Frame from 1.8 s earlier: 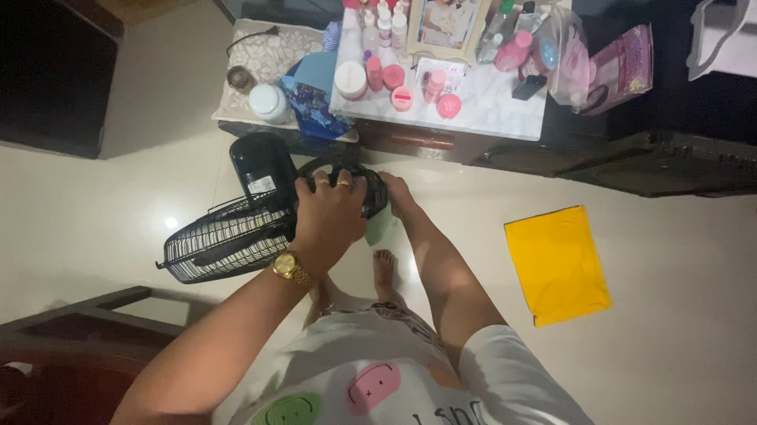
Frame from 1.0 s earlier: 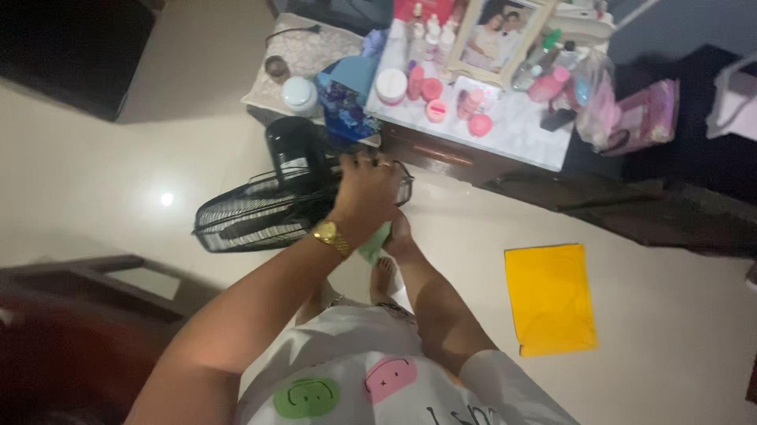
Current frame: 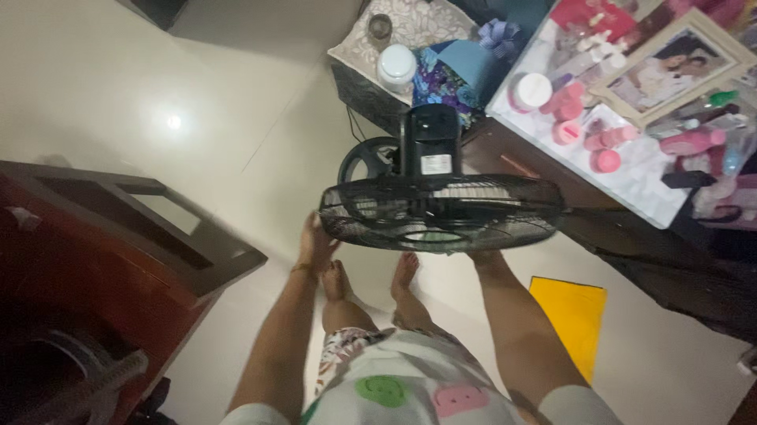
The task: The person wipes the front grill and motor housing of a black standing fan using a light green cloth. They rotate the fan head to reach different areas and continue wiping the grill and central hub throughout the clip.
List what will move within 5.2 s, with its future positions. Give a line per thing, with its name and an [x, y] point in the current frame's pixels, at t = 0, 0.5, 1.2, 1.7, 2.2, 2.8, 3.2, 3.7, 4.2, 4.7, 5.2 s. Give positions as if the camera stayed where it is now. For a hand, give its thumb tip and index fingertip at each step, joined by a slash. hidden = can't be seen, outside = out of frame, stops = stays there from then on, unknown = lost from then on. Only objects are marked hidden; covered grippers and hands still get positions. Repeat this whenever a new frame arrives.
black standing fan: [423, 177] [451, 179] [447, 178] [450, 161] [452, 160] [452, 161] [451, 158] [450, 154] [457, 151] [451, 148] [439, 150]
round black wire front grill: [440, 231] [466, 245] [481, 239] [495, 215] [497, 211] [494, 211] [495, 205] [498, 199] [499, 196] [485, 193] [459, 194]
light green cloth: [440, 237] [452, 247] [388, 293] [404, 215] [416, 221] [407, 229] [424, 237] [432, 238] [374, 215] [384, 219] [437, 213]
left hand: [313, 212]/[335, 209] [336, 191]/[351, 193] [359, 211]/[362, 205] [360, 182]/[372, 188] [374, 188]/[367, 204] [369, 198]/[367, 201] [370, 191]/[373, 198] [368, 188]/[371, 202] [365, 185]/[373, 196] [359, 174]/[382, 182] [341, 175]/[361, 183]
right hand: [493, 204]/[472, 193] [491, 218]/[474, 208] [383, 249]/[379, 248] [362, 211]/[362, 190] [368, 212]/[370, 198] [363, 215]/[361, 188] [378, 206]/[378, 179] [382, 206]/[379, 182] [385, 209]/[382, 188] [399, 215]/[385, 192] [453, 212]/[446, 182]

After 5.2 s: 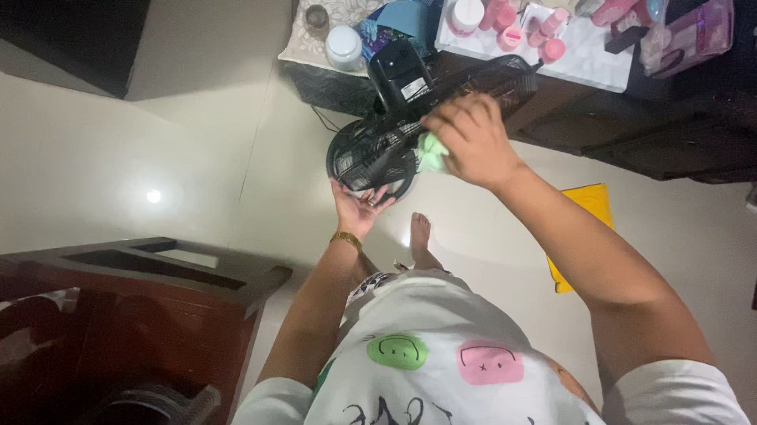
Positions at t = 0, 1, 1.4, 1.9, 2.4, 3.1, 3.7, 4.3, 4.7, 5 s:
black standing fan: [405, 104] [410, 109] [397, 103] [455, 97] stops
round black wire front grill: [440, 136] [444, 142] [452, 135] [500, 218] [567, 269] [596, 214] [620, 215] [600, 219] [615, 236] [618, 238]
light green cloth: [432, 153] [450, 162] [445, 152] [534, 256] [626, 375] [732, 235] [623, 143] [524, 214] [554, 201] [562, 197]
left hand: [330, 178]/[350, 178] [347, 187]/[373, 183] [346, 183]/[380, 182] [392, 223]/[410, 226] [442, 253]/[457, 253] [460, 249]/[467, 178] [466, 265]/[473, 167] [453, 253]/[464, 170] [464, 257]/[481, 171] [466, 260]/[485, 176]
right hand: [444, 146]/[426, 121] [424, 153]/[447, 137] [410, 136]/[430, 111] [512, 238]/[534, 224] [616, 340]/[646, 352] outside [579, 179]/[616, 138] [541, 241]/[524, 208] [533, 245]/[539, 208] [596, 229]/[586, 198]

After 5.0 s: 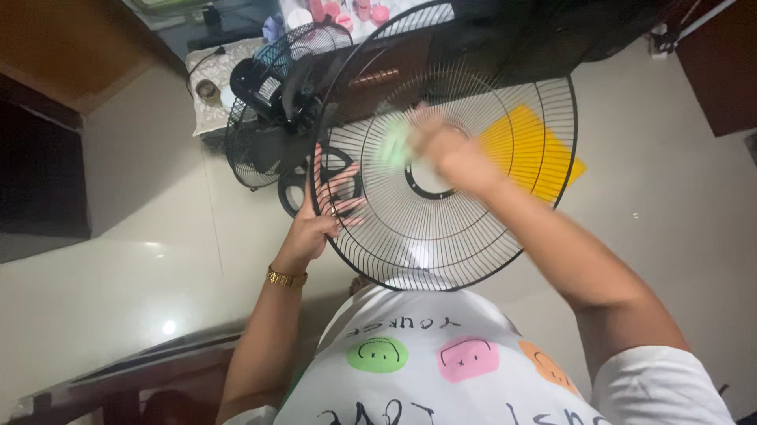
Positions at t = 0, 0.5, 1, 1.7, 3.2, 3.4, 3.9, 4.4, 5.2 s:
round black wire front grill: [442, 153] [448, 159] [441, 160] [455, 164] [456, 159] [445, 163] [451, 159] [454, 157] [457, 161]
light green cloth: [397, 144] [373, 184] [395, 173] [389, 108] [437, 134] [407, 222] [421, 193] [435, 138] [394, 198]
left hand: [336, 230]/[318, 157] [339, 226]/[324, 154] [338, 228]/[323, 156] [345, 229]/[332, 150] [341, 227]/[330, 150] [340, 225]/[326, 149] [344, 225]/[328, 152] [347, 228]/[333, 150] [353, 228]/[336, 150]
right hand: [439, 156]/[414, 136] [391, 201]/[365, 189] [384, 187]/[350, 163] [401, 152]/[401, 117] [422, 159]/[403, 125] [387, 246]/[362, 237] [391, 214]/[364, 194] [412, 162]/[420, 125] [383, 224]/[362, 200]

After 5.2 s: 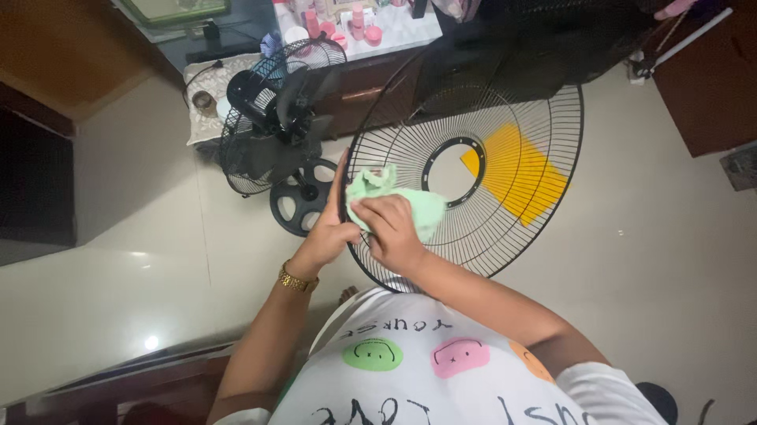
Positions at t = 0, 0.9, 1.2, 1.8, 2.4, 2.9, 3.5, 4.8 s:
round black wire front grill: [457, 165] [454, 165] [445, 165] [454, 165] [464, 167] [466, 165] [462, 162] [433, 158]
light green cloth: [395, 201] [404, 186] [408, 178] [417, 177] [396, 190] [401, 151] [401, 148] [469, 84]
left hand: [354, 230]/[339, 154] [360, 235]/[340, 159] [357, 237]/[337, 163] [361, 237]/[344, 159] [364, 238]/[348, 161] [368, 242]/[349, 164] [363, 245]/[343, 169] [361, 71]/[372, 66]
right hand: [384, 226]/[364, 202] [393, 217]/[378, 191] [408, 215]/[393, 187] [406, 215]/[394, 185] [383, 215]/[371, 187] [392, 185]/[382, 154] [393, 187]/[382, 156] [486, 50]/[482, 27]

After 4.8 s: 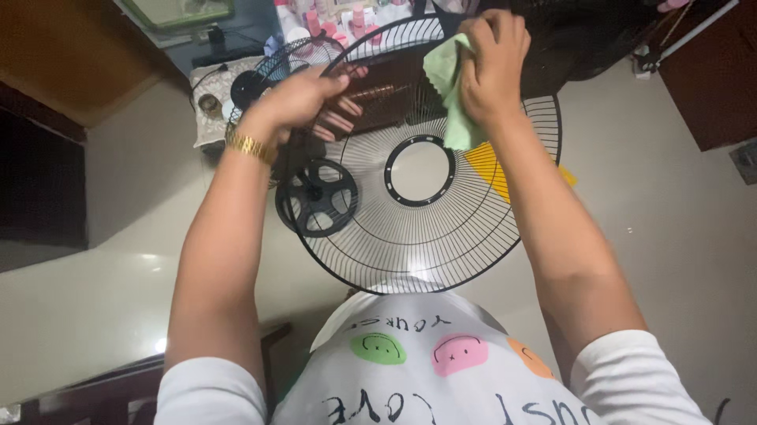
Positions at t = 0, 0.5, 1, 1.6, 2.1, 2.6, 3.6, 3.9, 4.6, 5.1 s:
round black wire front grill: [420, 163] [406, 141] [422, 133] [424, 135] [421, 133] [417, 136] [433, 139] [426, 139] stops
light green cloth: [452, 90] [373, 179] [404, 160] [356, 177] [409, 144] [371, 146] [360, 166] [351, 143] [340, 188] [372, 164]
left hand: [345, 82]/[357, 77] [294, 139]/[308, 127] [301, 163]/[314, 146] [319, 175]/[325, 156] [322, 189]/[326, 170] [328, 194]/[330, 175] [318, 182]/[335, 181] [313, 182]/[320, 160] [305, 180]/[310, 157] [326, 196]/[320, 170]
right hand: [467, 57]/[461, 35] [367, 212]/[340, 195] [412, 186]/[396, 163] [346, 210]/[339, 173] [390, 171]/[398, 143] [385, 176]/[369, 141] [351, 207]/[327, 176] [361, 160]/[344, 119] [334, 209]/[334, 190] [361, 178]/[361, 159]

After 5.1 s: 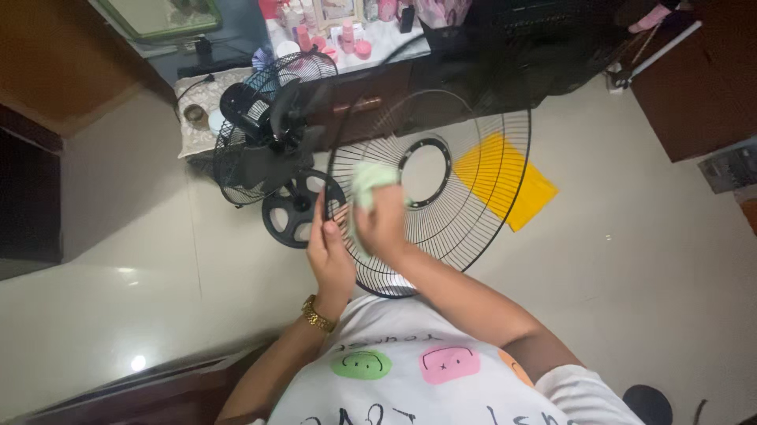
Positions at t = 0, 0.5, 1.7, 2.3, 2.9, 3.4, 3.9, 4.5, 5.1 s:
round black wire front grill: [427, 165] [433, 162] [430, 138] [421, 128] [426, 131] [431, 139] [427, 134] [406, 135] [426, 134]
light green cloth: [374, 185] [404, 174] [401, 187] [432, 138] [393, 146] [398, 154] [365, 157] [438, 166] [366, 176]
left hand: [328, 220]/[320, 190] [328, 223]/[326, 201] [321, 205]/[337, 184] [315, 205]/[329, 181] [323, 208]/[334, 183] [328, 209]/[337, 183] [327, 213]/[336, 187] [309, 214]/[318, 187] [337, 226]/[340, 197]
right hand: [362, 199]/[363, 179] [389, 168]/[412, 159] [392, 211]/[389, 188] [418, 174]/[425, 136] [395, 175]/[390, 144] [408, 170]/[405, 146] [354, 195]/[339, 159] [479, 156]/[450, 140] [374, 159]/[403, 125]

